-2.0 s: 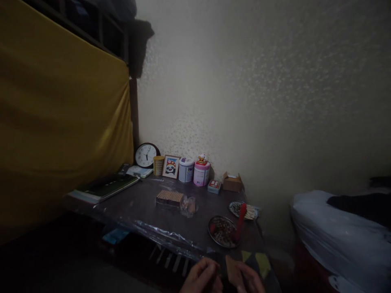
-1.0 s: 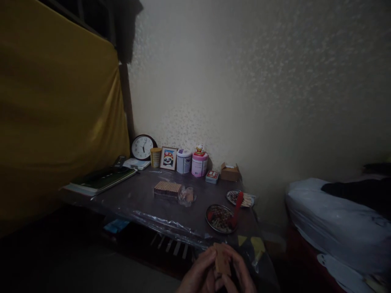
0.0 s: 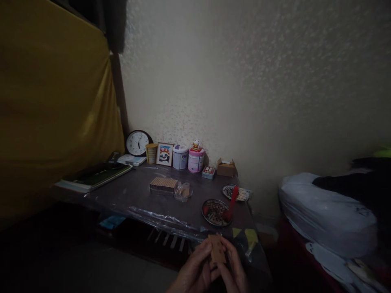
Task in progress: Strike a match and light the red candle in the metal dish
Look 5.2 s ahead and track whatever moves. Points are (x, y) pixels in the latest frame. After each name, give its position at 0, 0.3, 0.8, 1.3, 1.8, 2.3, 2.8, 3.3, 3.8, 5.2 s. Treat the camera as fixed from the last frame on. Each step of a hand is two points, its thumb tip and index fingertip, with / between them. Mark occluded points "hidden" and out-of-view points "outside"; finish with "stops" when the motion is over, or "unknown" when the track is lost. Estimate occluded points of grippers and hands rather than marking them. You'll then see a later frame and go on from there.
small brown matchbox: (216, 251) (216, 251) (220, 264) (220, 270) (218, 270) (215, 269) (212, 272) (212, 276) (212, 282) (208, 259)
left hand: (211, 245)/(217, 240) (211, 246)/(218, 241) (214, 251)/(225, 254) (216, 255)/(225, 255) (214, 254)/(224, 258) (214, 256)/(224, 264) (212, 257)/(218, 266) (216, 260)/(222, 267) (220, 268)/(223, 270) (210, 254)/(214, 244)
right hand: (222, 258)/(221, 239) (220, 258)/(219, 239) (230, 249)/(227, 251) (229, 251)/(228, 253) (227, 256)/(222, 257) (226, 258)/(221, 262) (223, 263)/(223, 271) (222, 268)/(220, 275) (221, 268)/(221, 278) (232, 254)/(232, 257)

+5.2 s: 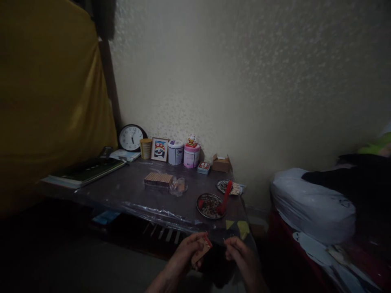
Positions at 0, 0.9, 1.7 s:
wooden matchstick: (224, 242) (214, 251) (214, 250)
right hand: (225, 243)/(224, 247) (215, 253)/(218, 260) (215, 249)/(217, 256)

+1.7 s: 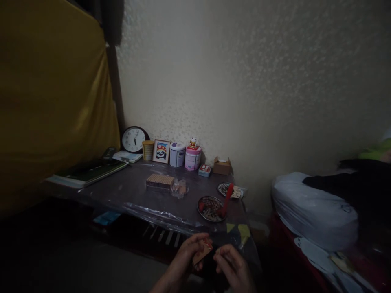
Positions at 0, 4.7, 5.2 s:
small brown matchbox: (202, 253) (212, 248) (212, 248)
left hand: (204, 244)/(209, 236) (215, 255)/(213, 241) (216, 256)/(215, 243)

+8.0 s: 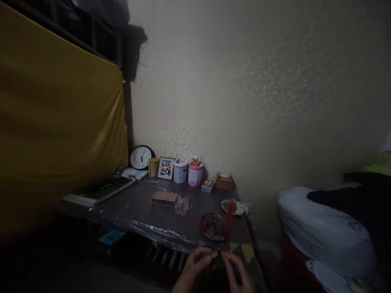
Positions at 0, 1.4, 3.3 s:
small brown matchbox: (211, 256) (216, 259) (217, 267)
wooden matchstick: hidden (230, 255) (247, 222)
left hand: (209, 257)/(210, 253) (214, 261)/(214, 257) (215, 267)/(215, 265)

